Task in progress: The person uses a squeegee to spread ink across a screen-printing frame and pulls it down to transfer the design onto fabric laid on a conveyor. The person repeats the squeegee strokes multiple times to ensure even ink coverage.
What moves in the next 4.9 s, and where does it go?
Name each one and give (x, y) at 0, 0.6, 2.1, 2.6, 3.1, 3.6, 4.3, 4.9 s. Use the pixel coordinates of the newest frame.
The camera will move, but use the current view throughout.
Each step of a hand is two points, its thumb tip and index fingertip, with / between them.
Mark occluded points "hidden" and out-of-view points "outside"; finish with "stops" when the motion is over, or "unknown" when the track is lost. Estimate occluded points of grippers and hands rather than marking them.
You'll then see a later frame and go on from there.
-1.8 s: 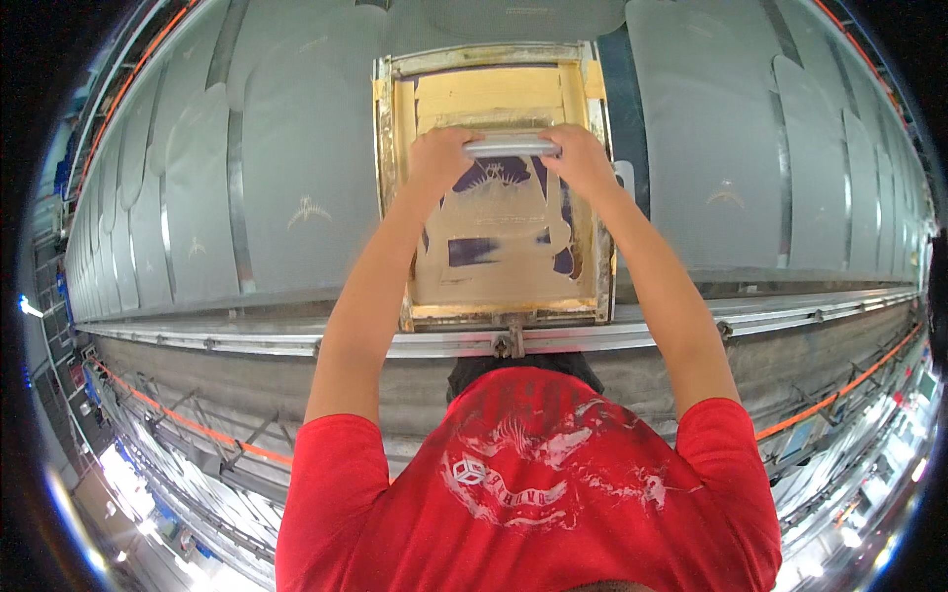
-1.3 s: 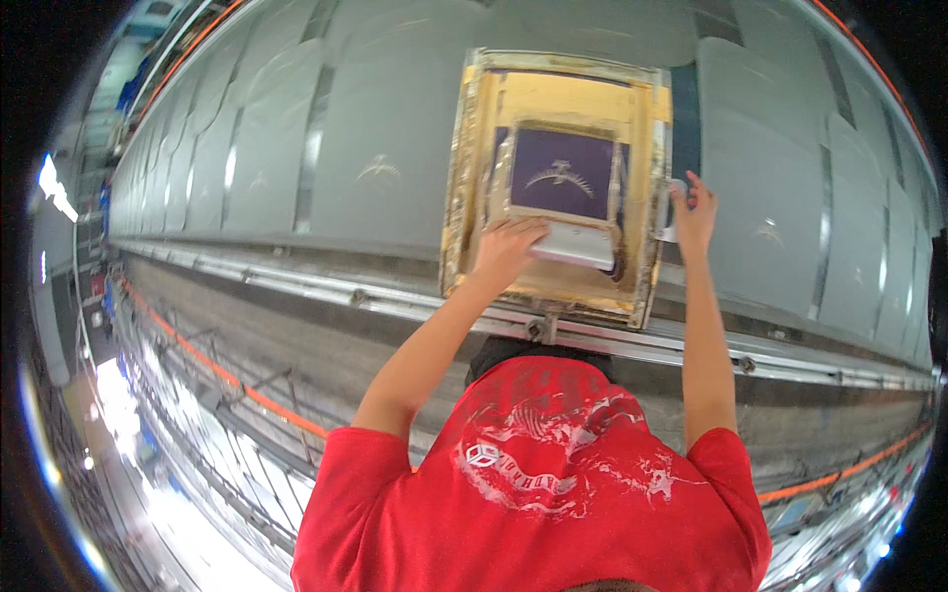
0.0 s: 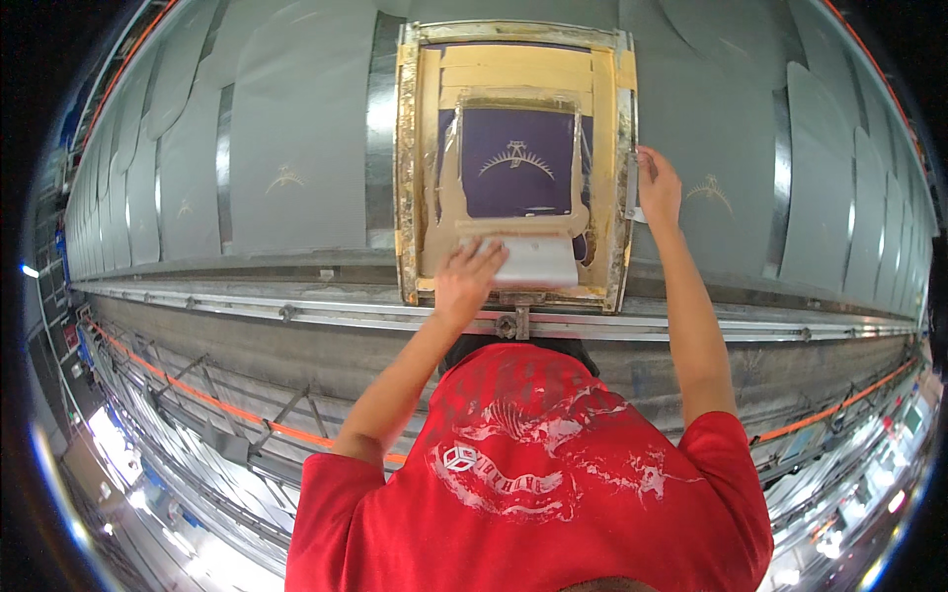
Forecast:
aluminium-handled squeegee: (526, 260) (529, 177) (533, 191) (529, 239) (367, 238) (344, 260) (342, 122) (340, 169)
yellow screen-printing frame: (515, 166) (516, 163) (516, 163) (514, 163) (348, 163) (343, 174) stops
left hand: (489, 276)/(503, 250) (487, 183)/(506, 160) (485, 193)/(503, 177) (493, 250)/(503, 228) (333, 256)/(341, 233) (311, 281)/(320, 256) (310, 137)/(325, 118) (310, 182)/(320, 158)
right hand: (639, 155)/(641, 153) (566, 194)/(560, 165) (572, 209)/(569, 183) (643, 151)/(648, 144) (459, 133)/(466, 125) (443, 143)/(448, 135) (365, 133)/(370, 110) (370, 178)/(367, 153)

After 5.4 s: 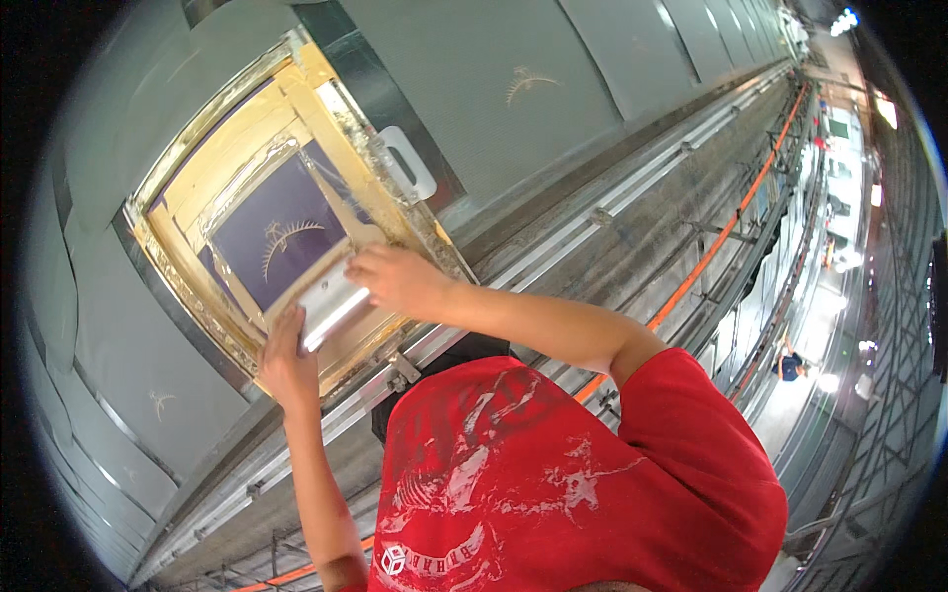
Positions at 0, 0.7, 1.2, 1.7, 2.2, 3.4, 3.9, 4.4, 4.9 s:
aluminium-handled squeegee: (333, 302) (300, 267) (349, 293) (342, 317) (353, 358) (261, 279) (302, 313) (221, 204) (314, 332)
yellow screen-printing frame: (289, 229) (289, 229) (293, 243) (262, 258) (264, 265) (234, 286) stops
left hand: (290, 333)/(295, 307) (264, 297)/(264, 264) (321, 334)/(315, 304) (321, 366)/(312, 332) (334, 398)/(323, 370) (235, 320)/(230, 286) (273, 349)/(267, 316) (195, 248)/(193, 213) (288, 361)/(278, 336)
right hand: (366, 294)/(349, 272) (338, 254)/(325, 232) (382, 123)/(383, 113) (367, 127)/(362, 125) (365, 132)/(364, 126) (306, 256)/(277, 233) (354, 300)/(318, 278) (263, 181)/(245, 162) (354, 304)/(334, 272)

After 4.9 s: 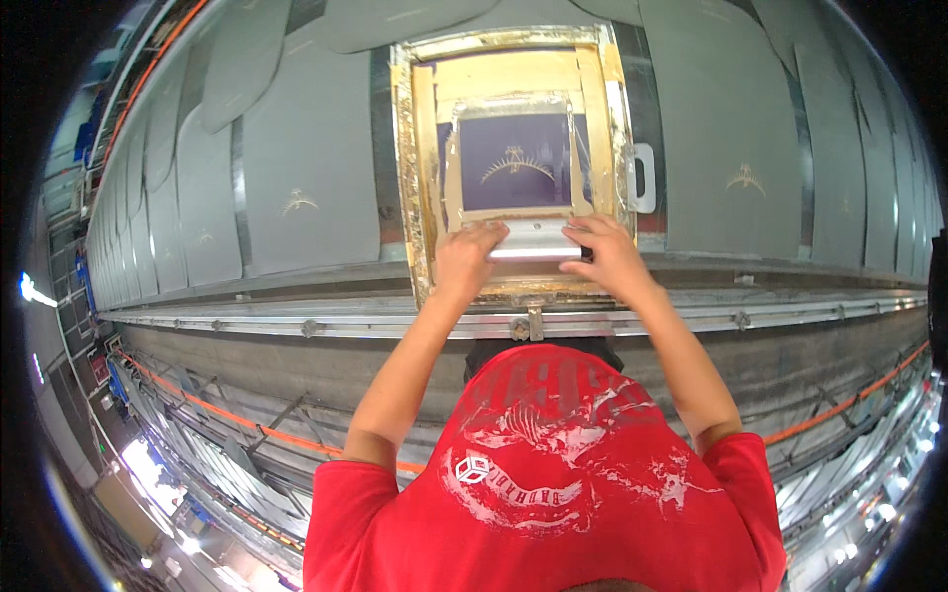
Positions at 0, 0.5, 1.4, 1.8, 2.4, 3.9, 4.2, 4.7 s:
aluminium-handled squeegee: (533, 243) (543, 244) (535, 290) (530, 204) (518, 214) (537, 192) (540, 236) (499, 234)
yellow screen-printing frame: (514, 167) (522, 162) (518, 172) (521, 165) (521, 165) (521, 165) (522, 161) (479, 146)
left hand: (491, 250)/(503, 227) (503, 264)/(511, 237) (495, 312)/(509, 283) (482, 227)/(500, 198) (467, 221)/(488, 196) (492, 194)/(506, 175) (502, 245)/(511, 226) (455, 259)/(462, 234)
right hand: (578, 243)/(580, 214) (653, 127)/(651, 125) (649, 148)/(645, 144) (631, 151)/(640, 131) (551, 228)/(550, 208) (575, 202)/(570, 175) (625, 182)/(637, 162) (603, 118)/(605, 112)

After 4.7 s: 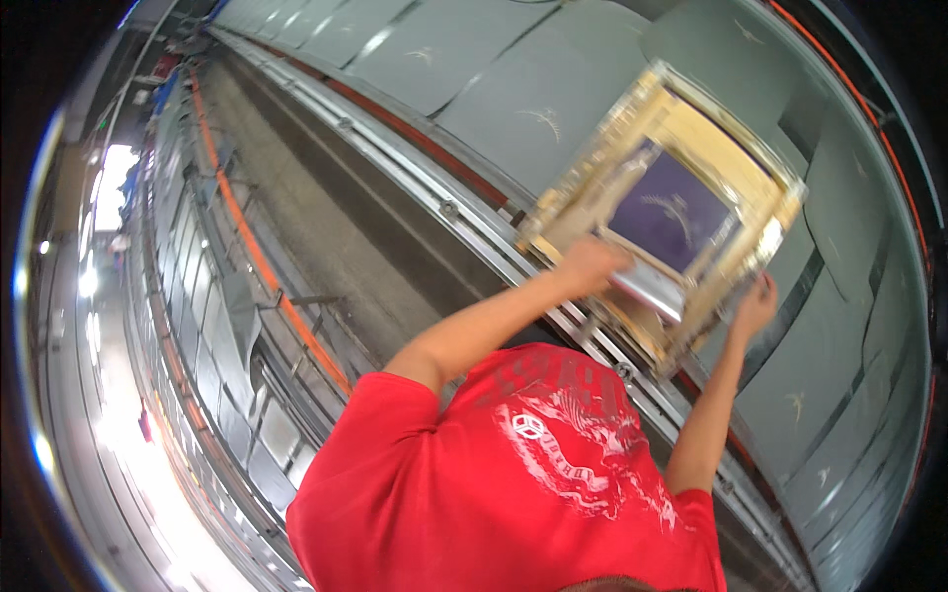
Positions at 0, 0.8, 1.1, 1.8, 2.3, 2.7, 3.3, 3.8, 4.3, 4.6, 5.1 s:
aluminium-handled squeegee: (646, 286) (579, 295) (628, 247) (635, 251) (656, 222) (672, 207) (651, 229) (617, 263) (577, 199) (569, 180) (526, 191)
yellow screen-printing frame: (667, 218) (640, 204) (646, 208) (646, 208) (646, 208) (646, 208) (646, 208) (647, 208) (612, 138) (608, 128) (602, 126)
left hand: (598, 273)/(622, 260) (536, 283)/(570, 266) (585, 229)/(614, 219) (597, 221)/(622, 217) (618, 202)/(641, 196) (634, 183)/(655, 182) (619, 204)/(636, 200) (578, 246)/(606, 240) (527, 185)/(561, 173) (524, 170)/(558, 155) (480, 178)/(519, 162)
right hand: (756, 276)/(757, 274) (737, 268)/(738, 265) (727, 271)/(741, 269) (654, 291)/(669, 262) (671, 261)/(684, 237) (686, 248)/(700, 223) (661, 267)/(675, 246) (745, 278)/(746, 273) (730, 209)/(729, 209) (720, 194)/(719, 196) (717, 188)/(718, 188)

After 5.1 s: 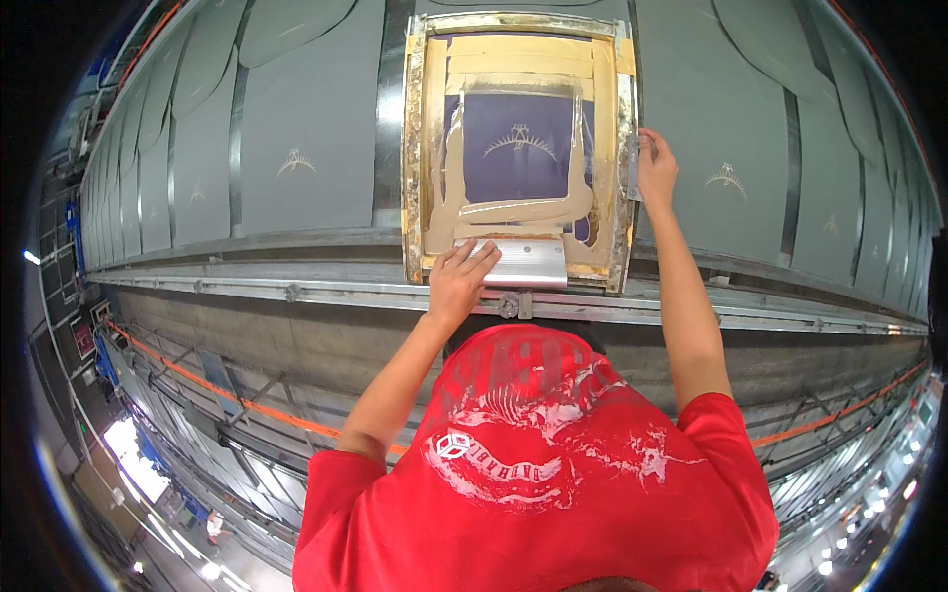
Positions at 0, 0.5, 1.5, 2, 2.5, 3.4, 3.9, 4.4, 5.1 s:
aluminium-handled squeegee: (518, 262) (535, 97) (531, 182) (536, 107) (530, 190) (401, 224) (349, 236) (344, 207) (338, 212)
yellow screen-printing frame: (520, 152) (520, 141) (520, 141) (520, 141) (520, 141) (383, 148) (337, 153) stops
left hand: (477, 277)/(497, 248) (488, 111)/(506, 93) (487, 186)/(503, 167) (492, 116)/(507, 99) (487, 193)/(502, 175) (371, 245)/(378, 218) (324, 260)/(327, 234) (315, 225)/(322, 201) (312, 222)/(319, 200)
right hand: (643, 138)/(641, 132) (569, 119)/(567, 95) (567, 203)/(565, 174) (572, 124)/(568, 101) (565, 210)/(563, 184) (502, 104)/(511, 103) (438, 114)/(449, 112) (419, 127)/(435, 112) (366, 225)/(356, 199)

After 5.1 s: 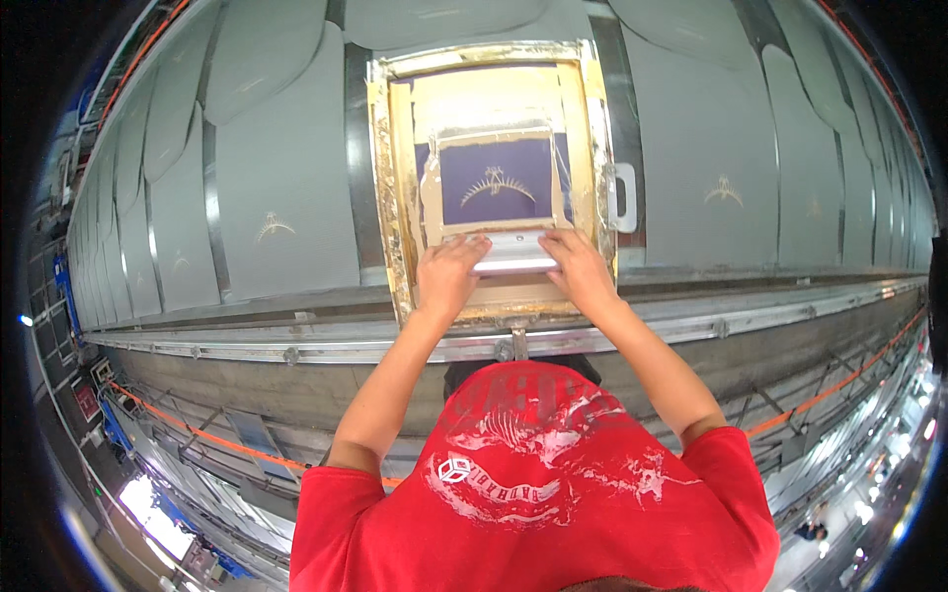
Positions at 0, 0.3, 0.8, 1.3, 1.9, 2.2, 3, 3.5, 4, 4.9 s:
aluminium-handled squeegee: (515, 253) (506, 144) (513, 255) (514, 174) (521, 264) (468, 274) (355, 323) (323, 177) (339, 267) (331, 187)
yellow screen-printing frame: (495, 185) (495, 185) (495, 185) (495, 185) (495, 187) (434, 189) (341, 210) (320, 212) stops
left hand: (471, 264)/(486, 238) (461, 168)/(475, 145) (470, 260)/(485, 238) (469, 187)/(482, 167) (480, 283)/(491, 258) (429, 299)/(436, 270) (328, 337)/(333, 313) (296, 198)/(307, 176) (309, 272)/(317, 250) (304, 208)/(311, 186)
right hand: (554, 266)/(545, 239) (550, 164)/(541, 137) (556, 265)/(547, 241) (554, 187)/(548, 164) (620, 159)/(625, 151) (568, 143)/(571, 139) (443, 168)/(449, 161) (347, 189)/(352, 158) (376, 273)/(363, 246) (366, 193)/(355, 172)

